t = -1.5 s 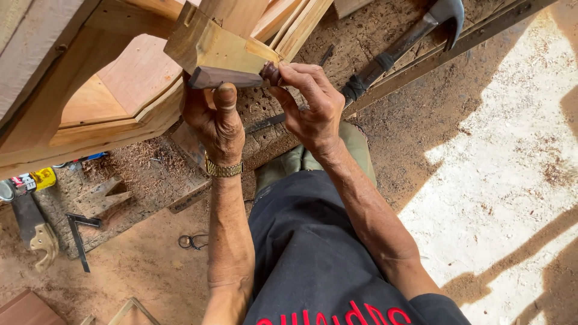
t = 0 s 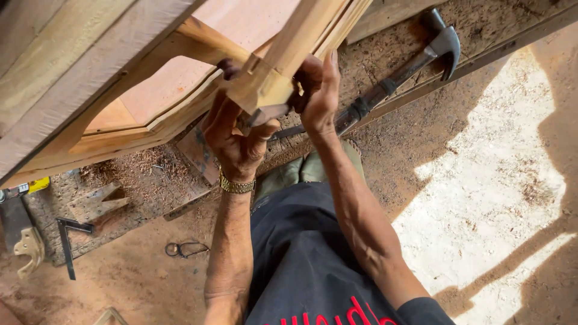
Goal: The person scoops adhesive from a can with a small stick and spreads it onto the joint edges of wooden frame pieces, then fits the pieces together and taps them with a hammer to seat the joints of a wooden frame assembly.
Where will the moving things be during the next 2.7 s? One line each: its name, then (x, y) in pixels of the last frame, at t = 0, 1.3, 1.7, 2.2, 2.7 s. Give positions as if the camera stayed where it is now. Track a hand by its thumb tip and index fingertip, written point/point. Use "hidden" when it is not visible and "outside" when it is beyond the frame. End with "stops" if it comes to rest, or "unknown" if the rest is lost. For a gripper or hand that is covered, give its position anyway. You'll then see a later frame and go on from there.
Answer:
wooden cabinet door: (298, 41) (352, 43) stops
dark wooden knob with turn latch: (273, 111) hidden hidden hidden (318, 109)
small metal nail: hidden hidden (186, 181) (179, 183) (317, 199)
left hand: (281, 122)/(258, 88) (186, 200)/(180, 200) (193, 191)/(188, 191) (189, 193)/(187, 195) (321, 210)/(319, 198)
right hand: (336, 59)/(291, 56) (388, 141)/(378, 138) (414, 206)/(416, 207) (398, 218)/(401, 220) (342, 204)/(330, 194)

